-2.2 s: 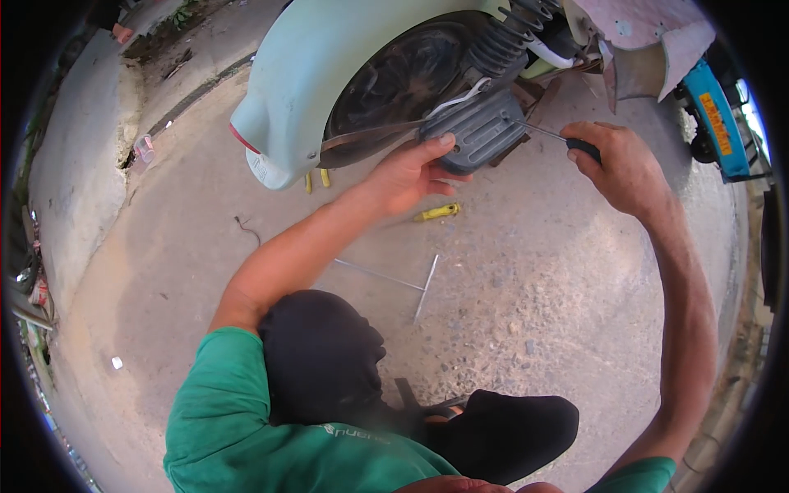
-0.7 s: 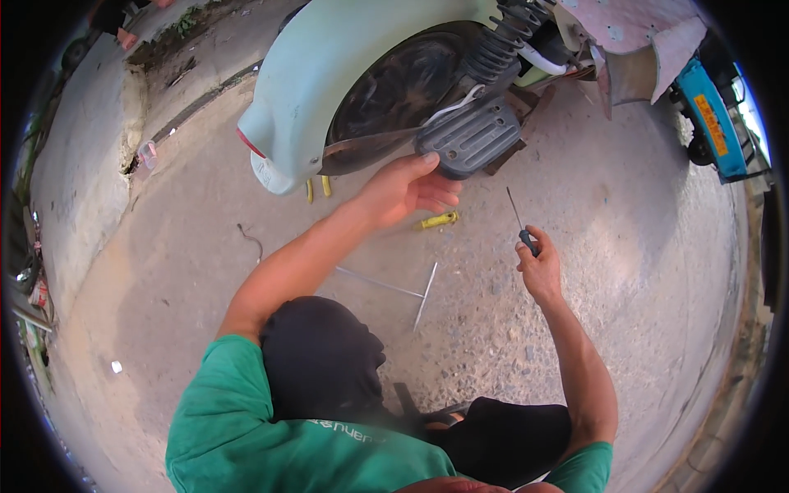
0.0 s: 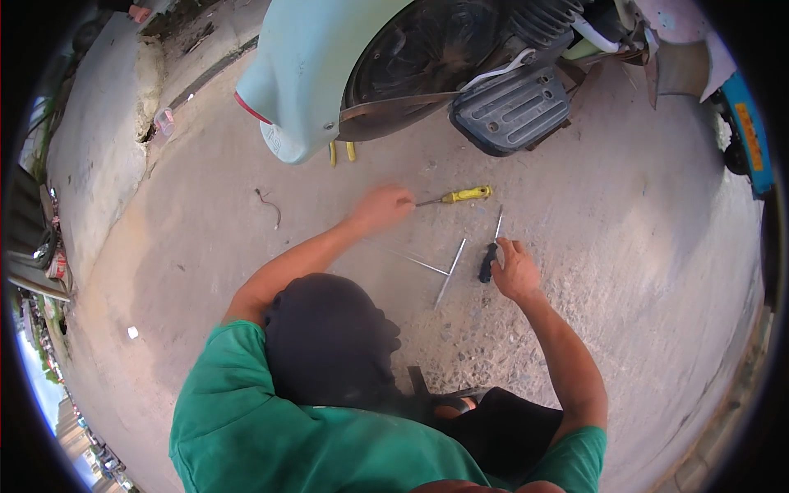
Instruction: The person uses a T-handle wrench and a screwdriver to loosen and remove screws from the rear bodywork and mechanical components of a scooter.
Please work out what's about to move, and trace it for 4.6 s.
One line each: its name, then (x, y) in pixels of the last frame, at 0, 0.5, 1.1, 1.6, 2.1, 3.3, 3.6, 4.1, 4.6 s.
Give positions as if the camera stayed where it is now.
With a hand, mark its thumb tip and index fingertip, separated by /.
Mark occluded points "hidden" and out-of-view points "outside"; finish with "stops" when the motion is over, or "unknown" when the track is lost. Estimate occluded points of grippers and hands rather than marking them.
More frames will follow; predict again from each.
yellow-handled screwdriver: (460, 196) (456, 194) (671, 120) hidden hidden hidden hidden hidden hidden
left hand: (408, 209)/(407, 202) (245, 228)/(280, 202) unknown
right hand: (498, 263)/(502, 239) (474, 203)/(472, 192) (619, 188)/(620, 205) (657, 92)/(662, 108) (635, 69)/(646, 84) (613, 14)/(607, 19) (621, 14)/(611, 27) outside/(595, 15) (624, 22)/(608, 37)

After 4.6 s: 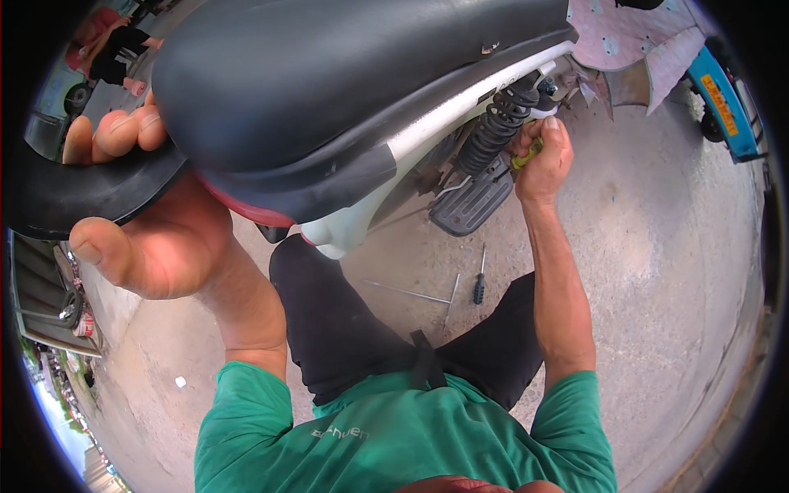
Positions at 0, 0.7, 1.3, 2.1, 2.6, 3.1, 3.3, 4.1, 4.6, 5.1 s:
left hand: (74, 289)/(77, 133) (74, 285)/(79, 134) (90, 242)/(92, 118) (100, 230)/(95, 110) (117, 205)/(98, 114) (112, 204)/(102, 109) (107, 211)/(104, 110) stops
right hand: (542, 121)/(531, 133) (553, 139)/(544, 153) (530, 146)/(538, 148) (533, 157)/(534, 140) (532, 152)/(541, 142) (535, 158)/(545, 145) (526, 161)/(534, 143) (541, 157)/(545, 142) (528, 162)/(539, 139) (530, 158)/(540, 147)

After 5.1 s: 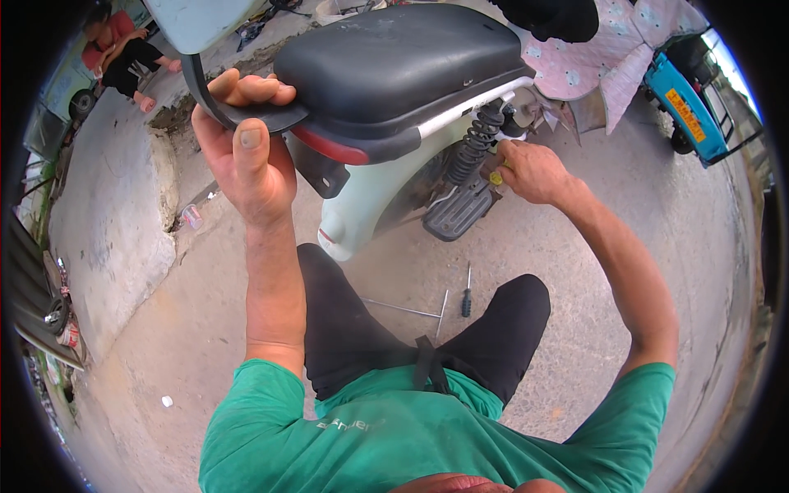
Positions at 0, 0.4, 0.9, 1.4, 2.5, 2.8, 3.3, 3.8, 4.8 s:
right hand: (502, 169)/(510, 161) (514, 174)/(522, 163) (494, 160)/(504, 159) (492, 171)/(498, 159) (494, 166)/(496, 156) (497, 163)/(511, 160) (500, 167)/(500, 161) (523, 131)/(513, 144) (527, 129)/(512, 131)

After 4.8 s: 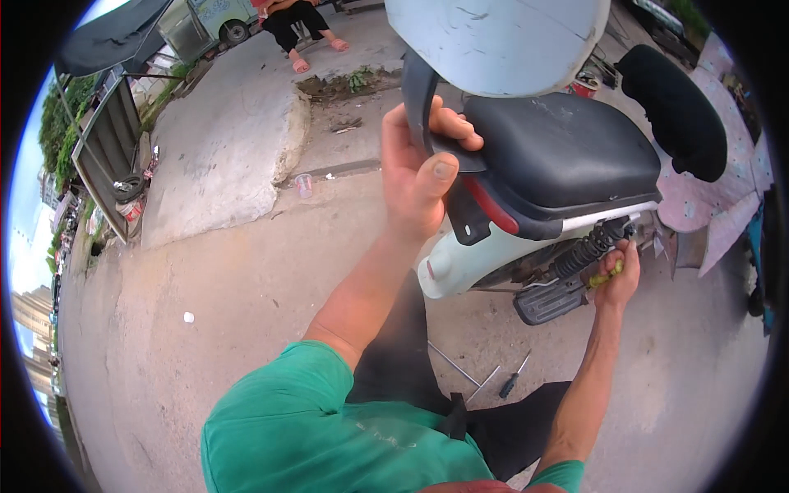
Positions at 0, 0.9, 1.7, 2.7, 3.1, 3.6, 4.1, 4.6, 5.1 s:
yellow-handled screwdriver: (599, 280) (598, 266) (591, 259) (596, 272) (599, 270) (601, 275) (592, 274) stops
left hand: (444, 166)/(433, 98) (436, 164)/(422, 106) (399, 161)/(394, 96) (409, 158)/(404, 96) (409, 163)/(403, 97) (402, 160)/(399, 96) (405, 162)/(400, 97) (407, 165)/(403, 97) (410, 166)/(402, 98)
right hand: (631, 244)/(617, 242) (626, 236)/(613, 247) (622, 225)/(607, 235) (626, 237)/(615, 246) (622, 239)/(608, 247) (626, 243)/(615, 244) (617, 236)/(604, 251) stops

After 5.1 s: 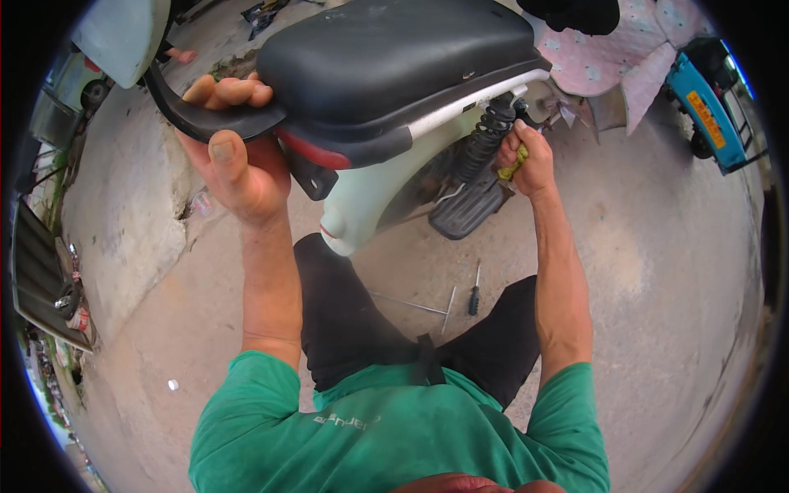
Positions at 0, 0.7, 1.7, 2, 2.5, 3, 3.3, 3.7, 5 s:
left hand: (218, 144)/(206, 78) (220, 138)/(207, 76) (223, 138)/(209, 78) (222, 138)/(209, 80) (221, 136)/(209, 78) (201, 143)/(200, 78) (194, 115)/(199, 73) (224, 84)/(208, 68) (226, 85)/(205, 68)

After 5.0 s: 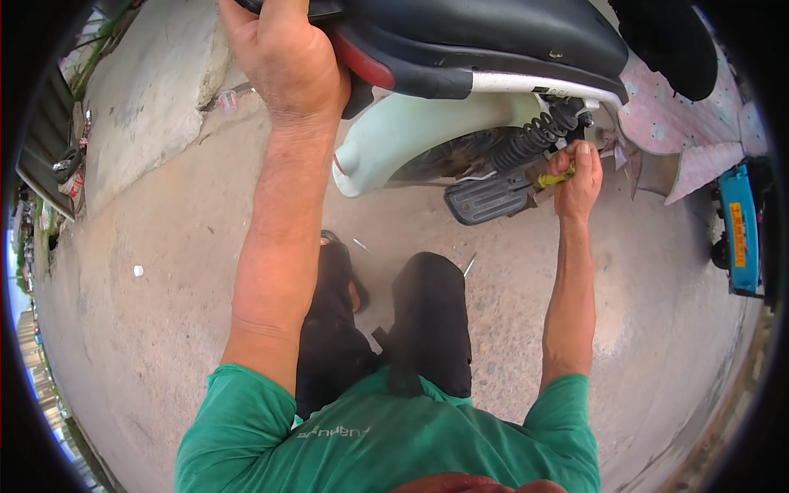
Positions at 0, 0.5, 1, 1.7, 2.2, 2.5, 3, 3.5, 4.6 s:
right hand: (585, 145)/(571, 153) (575, 141)/(560, 155) (572, 139)/(558, 153) (560, 178)/(564, 162) (576, 183)/(570, 164) (559, 177)/(560, 167) (562, 185)/(560, 170) (558, 185)/(559, 172) (568, 180)/(566, 161)

